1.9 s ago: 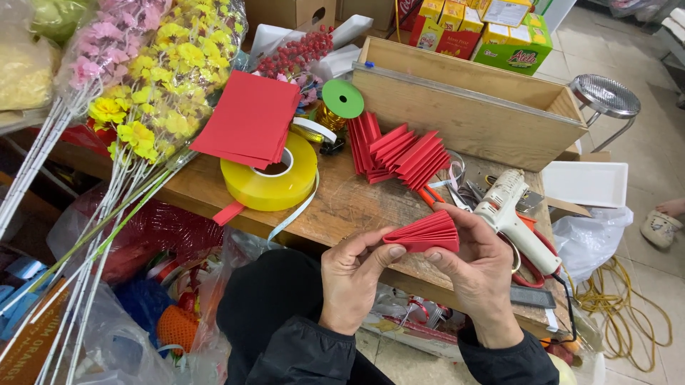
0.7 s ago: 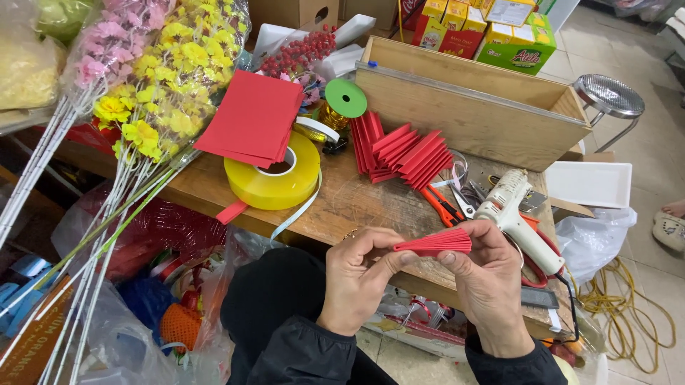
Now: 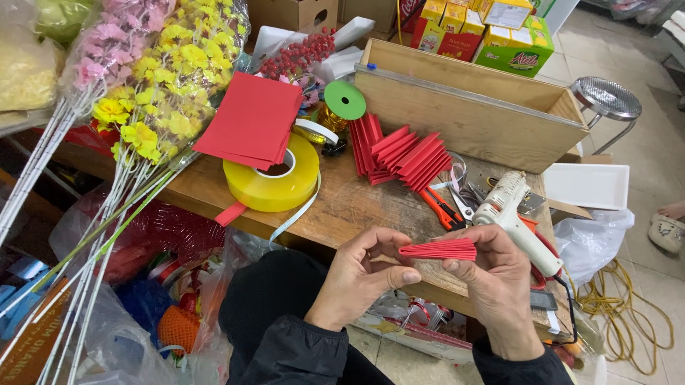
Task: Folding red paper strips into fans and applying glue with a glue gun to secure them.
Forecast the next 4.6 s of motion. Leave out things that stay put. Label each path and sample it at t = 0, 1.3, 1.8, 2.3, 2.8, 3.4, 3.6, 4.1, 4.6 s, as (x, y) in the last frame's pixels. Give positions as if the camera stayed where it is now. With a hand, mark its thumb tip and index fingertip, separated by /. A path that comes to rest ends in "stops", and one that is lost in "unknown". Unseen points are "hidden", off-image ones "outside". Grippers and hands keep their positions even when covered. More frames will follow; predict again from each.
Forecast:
folded red paper fan: (442, 250) (398, 223) (379, 210) (387, 210) (392, 213) stops
white hot glue gun: (508, 214) (503, 209) (580, 199) (512, 295) (497, 290) (496, 290) (496, 289) (499, 290) (505, 287)
left hand: (419, 277)/(411, 247) (378, 244)/(374, 219) (368, 235)/(361, 213) (378, 238)/(367, 215) (382, 241)/(370, 218) stops
right hand: (445, 263)/(460, 242) (498, 238)/(521, 213) (542, 236)/(547, 248) (491, 341)/(469, 320) (471, 334)/(469, 336) (473, 334)/(460, 315) (472, 336)/(469, 325) (474, 335)/(469, 327) (480, 330)/(484, 339)

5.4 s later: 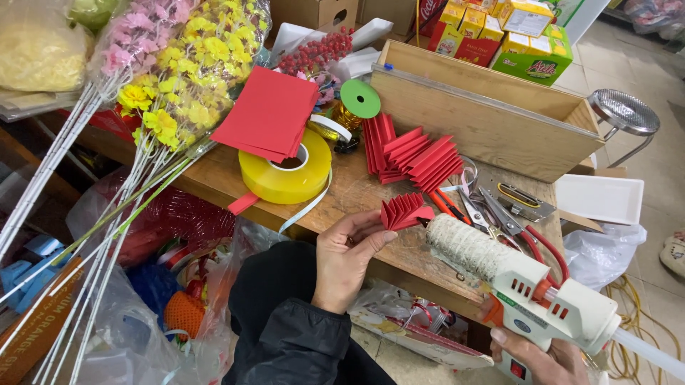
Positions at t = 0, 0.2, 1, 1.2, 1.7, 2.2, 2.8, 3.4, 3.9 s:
folded red paper fan: (405, 212) (404, 211) (405, 214) (404, 213) (382, 204) (397, 226) (453, 250) (462, 243) (459, 247)
white hot glue gun: (524, 287) (527, 285) (532, 288) (533, 288) (522, 261) (498, 221) stops
left hand: (394, 237)/(385, 214) (394, 236)/(384, 214) (394, 238)/(385, 216) (394, 237)/(385, 217) (378, 226)/(371, 205) (379, 228)/(389, 220) (419, 256)/(434, 253) (430, 263)/(432, 244) (432, 261)/(433, 245)
right hand: (497, 344)/(491, 337) (495, 341)/(489, 321) (504, 329)/(498, 305) (501, 329)/(494, 314) (524, 304)/(552, 248) (479, 255)/(506, 222) (439, 278)/(443, 212) (445, 265)/(446, 236) (472, 269)/(476, 224)

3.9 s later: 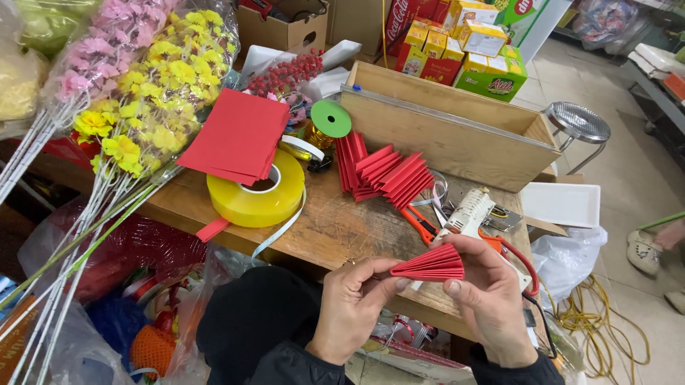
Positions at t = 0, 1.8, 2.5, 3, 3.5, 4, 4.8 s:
folded red paper fan: (432, 265) (410, 293) (417, 291) (381, 255) (220, 242) (232, 238) (229, 235)
right hand: (446, 287)/(448, 241) (427, 297)/(428, 288) (437, 297)/(454, 272) (396, 256)/(408, 235) (268, 220)/(268, 186) (241, 227)/(247, 183) (242, 225)/(244, 182)

